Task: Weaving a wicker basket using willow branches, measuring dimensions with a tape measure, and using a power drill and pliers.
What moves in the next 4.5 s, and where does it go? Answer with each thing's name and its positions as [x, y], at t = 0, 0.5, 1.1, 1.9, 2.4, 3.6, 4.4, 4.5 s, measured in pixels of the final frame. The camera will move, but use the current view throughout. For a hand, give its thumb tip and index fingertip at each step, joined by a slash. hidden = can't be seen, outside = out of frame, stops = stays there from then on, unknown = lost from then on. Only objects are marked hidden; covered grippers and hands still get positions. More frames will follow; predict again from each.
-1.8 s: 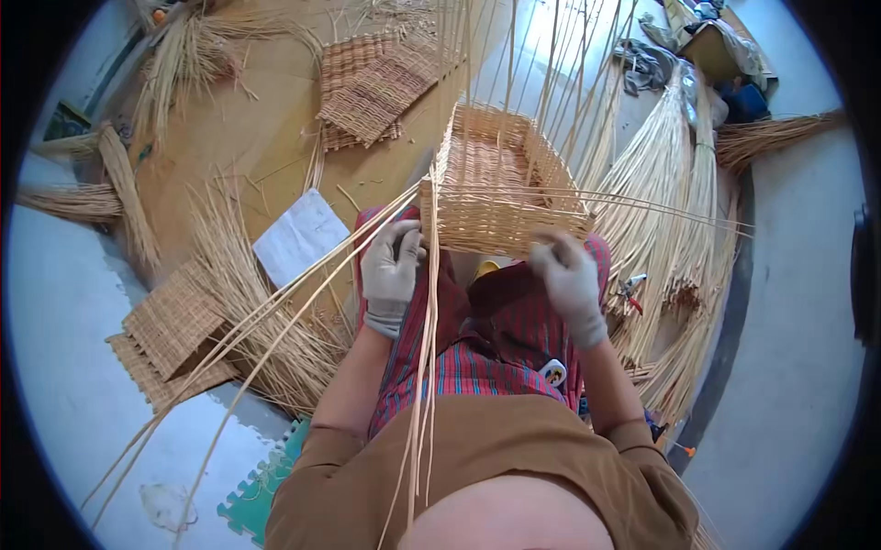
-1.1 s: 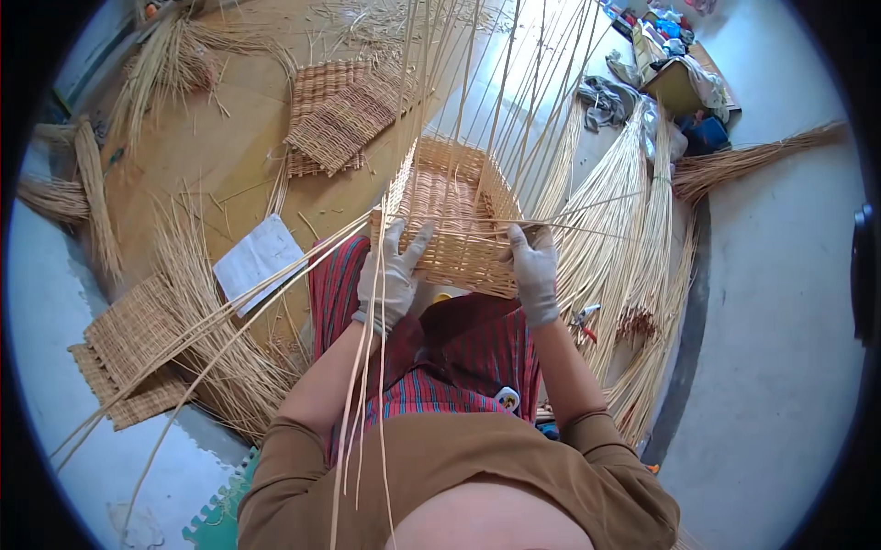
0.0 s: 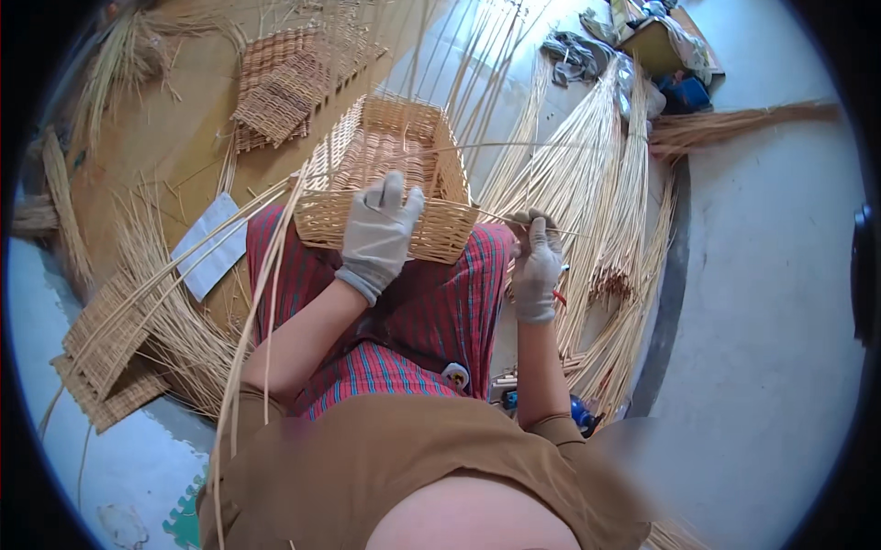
left hand: [410, 217]/[423, 188] [470, 205]/[458, 200] [476, 206]/[469, 192] [288, 230]/[286, 227] [313, 208]/[328, 169] [332, 210]/[318, 206] [363, 217]/[390, 179] [364, 215]/[391, 179]
right hand: [537, 215]/[532, 205] [486, 188]/[479, 187] [474, 157]/[478, 147] [295, 287]/[280, 266] [306, 282]/[296, 264] [464, 199]/[452, 197] [420, 159]/[437, 118] [447, 140]/[466, 105]

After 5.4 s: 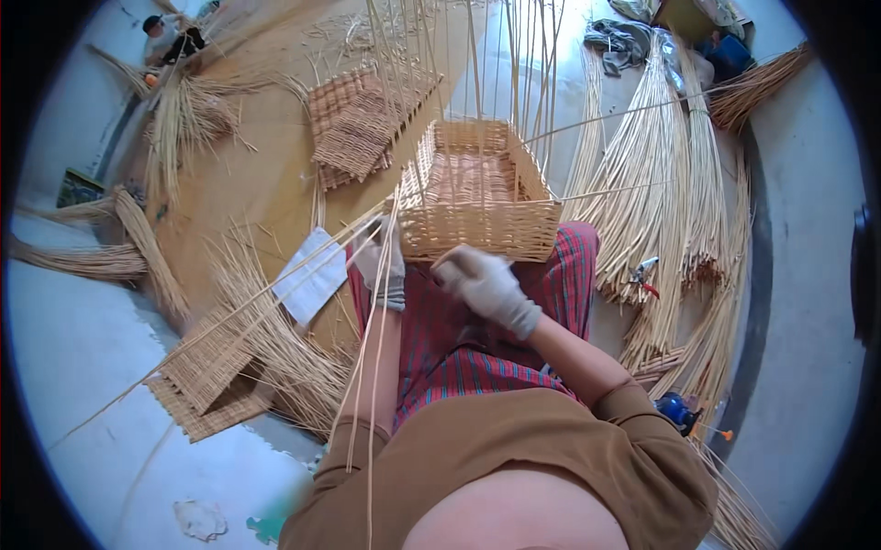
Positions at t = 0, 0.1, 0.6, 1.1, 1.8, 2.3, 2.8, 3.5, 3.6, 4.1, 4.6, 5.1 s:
left hand: [393, 217]/[388, 220] [382, 221]/[388, 221] [406, 236]/[386, 203] [451, 239]/[433, 181] [486, 236]/[491, 185] [484, 233]/[489, 184] [543, 201]/[541, 191] [541, 207]/[538, 201] [542, 208]/[537, 202] [541, 202]/[531, 194] [552, 203]/[546, 197] [456, 237]/[453, 219]
right hand: [452, 262]/[451, 257] [404, 287]/[393, 273] [484, 190]/[487, 169] [455, 100]/[447, 60] [559, 131]/[582, 104] [537, 135]/[546, 117] [592, 209]/[584, 207] [569, 210]/[571, 202] [569, 209]/[571, 201] [545, 176]/[541, 168] [542, 154]/[539, 132] [592, 229]/[588, 222]

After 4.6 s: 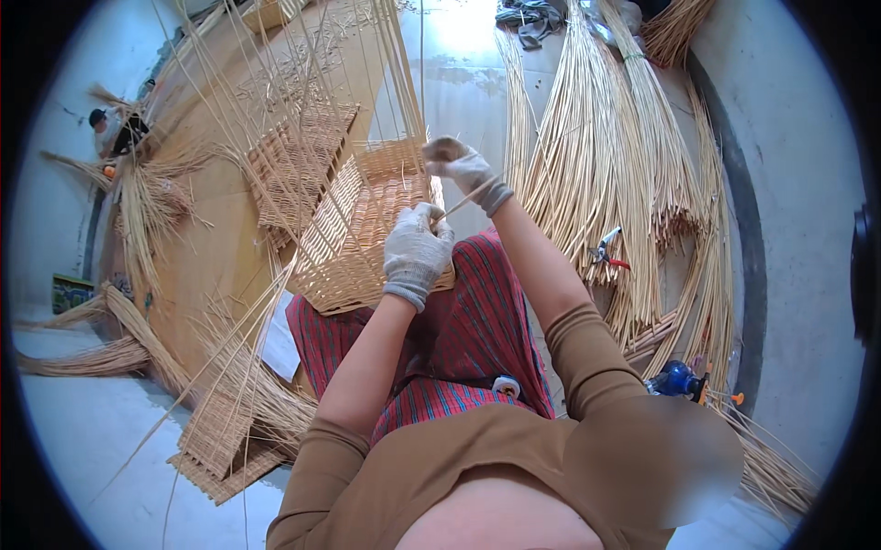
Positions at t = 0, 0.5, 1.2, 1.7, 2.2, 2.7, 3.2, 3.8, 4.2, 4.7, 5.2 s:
rectangular wicker basket: [369, 227] [365, 236] [365, 242] [357, 246] [356, 241] [359, 250] [352, 249] [350, 242] [358, 243] [378, 251] [353, 241]
left hand: [442, 223]/[436, 218] [359, 289]/[349, 274] [320, 296]/[311, 288] [328, 297]/[332, 265] [342, 278]/[333, 263] [338, 267]/[331, 260] [321, 283]/[310, 288] [377, 271]/[373, 242] [355, 295]/[328, 267] [358, 289]/[333, 254] [399, 271]/[379, 231]
right hand: [426, 173]/[419, 150] [500, 232]/[495, 224] [308, 343]/[287, 324] [332, 359]/[323, 345] [392, 243]/[387, 240] [296, 213]/[286, 195] [402, 216]/[401, 198] [467, 220]/[468, 203] [393, 227]/[397, 214] [309, 205]/[290, 175] [382, 174]/[356, 141]

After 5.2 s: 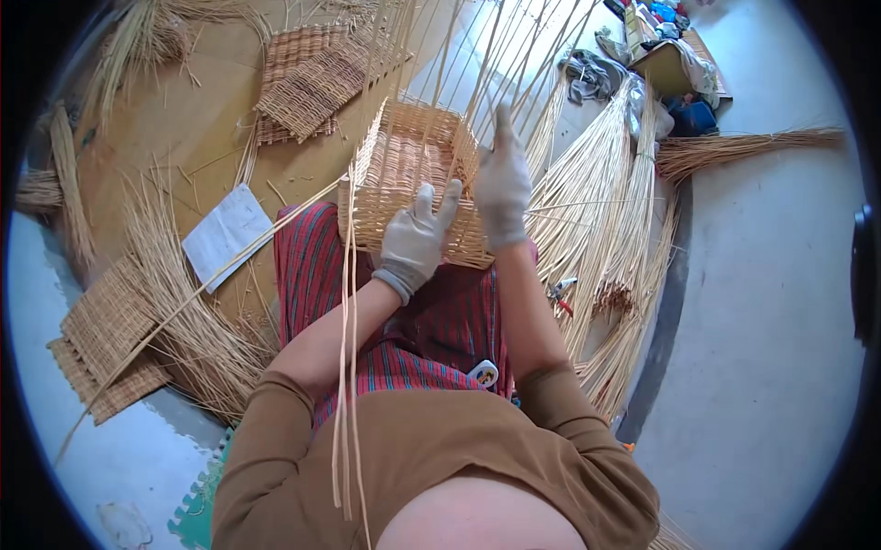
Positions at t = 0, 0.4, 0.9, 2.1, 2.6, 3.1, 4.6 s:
left hand: [440, 230]/[453, 186] [417, 223]/[418, 204] [346, 204]/[340, 193] [416, 223]/[411, 193] [417, 221]/[426, 193] [362, 181]/[354, 152] [364, 152]/[357, 149]
right hand: [497, 144]/[509, 106] [547, 239]/[554, 217] [319, 267]/[311, 244] [485, 187]/[479, 190] [449, 240]/[453, 219] [358, 240]/[377, 229] [359, 118]/[376, 67]

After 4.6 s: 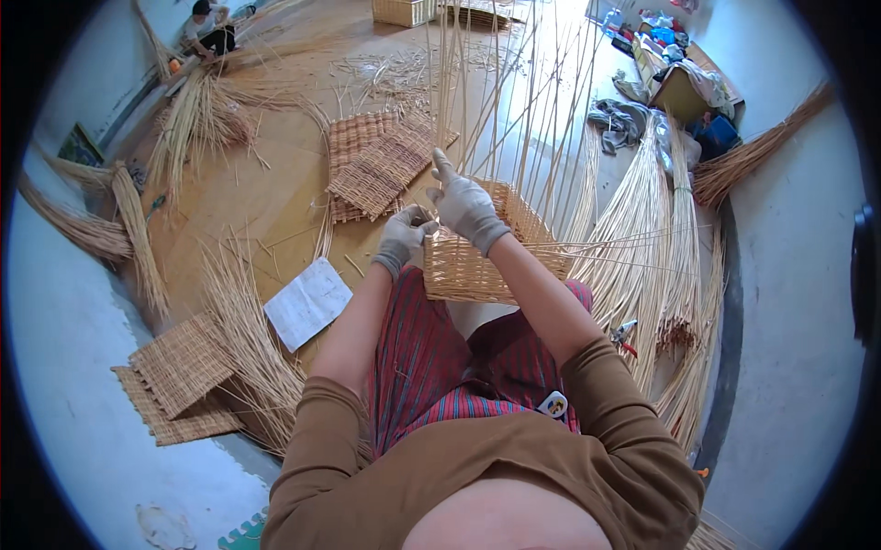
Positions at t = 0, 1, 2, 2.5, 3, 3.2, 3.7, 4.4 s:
left hand: [437, 223]/[431, 221] [445, 264]/[470, 232] [422, 250]/[426, 232] [438, 256]/[428, 229] [421, 262]/[418, 237] [433, 254]/[427, 231] [420, 242]/[430, 242] [429, 235]/[424, 237]
right hand: [432, 194]/[438, 151] [524, 252]/[527, 234] [402, 274]/[401, 265] [384, 271]/[387, 260] [399, 283]/[396, 271] [414, 294]/[414, 285] [454, 281]/[447, 266] [502, 240]/[497, 215]

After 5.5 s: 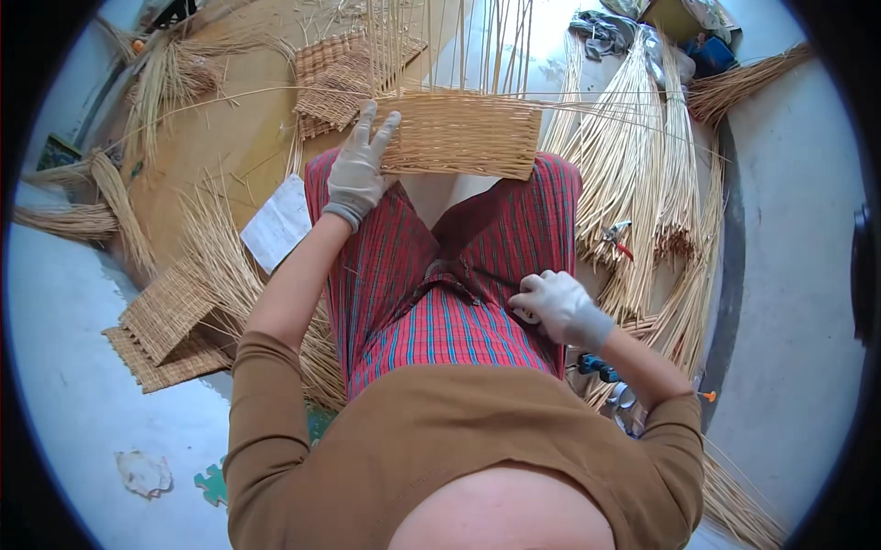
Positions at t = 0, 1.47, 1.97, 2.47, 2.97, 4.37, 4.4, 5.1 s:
small blue and white tape measure: [529, 311] [478, 233] [465, 218] [480, 213] [483, 245] [480, 211] [479, 212] [464, 206]
red-handled pruning shears: [617, 238] [642, 251] [597, 249] [590, 268] [565, 215] [495, 110] [501, 111] [472, 102]
left hand: [395, 174]/[396, 113] [463, 217]/[472, 224] [455, 187]/[467, 198] [474, 169]/[488, 179] [483, 201]/[492, 203] [475, 168]/[487, 171] [473, 171]/[486, 173] [455, 167]/[466, 171]
right hand: [530, 321]/[521, 308] [612, 250]/[617, 246] [592, 262]/[595, 256] [591, 262]/[596, 260] [555, 232]/[558, 213] [517, 143]/[526, 109] [518, 144]/[527, 111] [496, 135]/[504, 100]

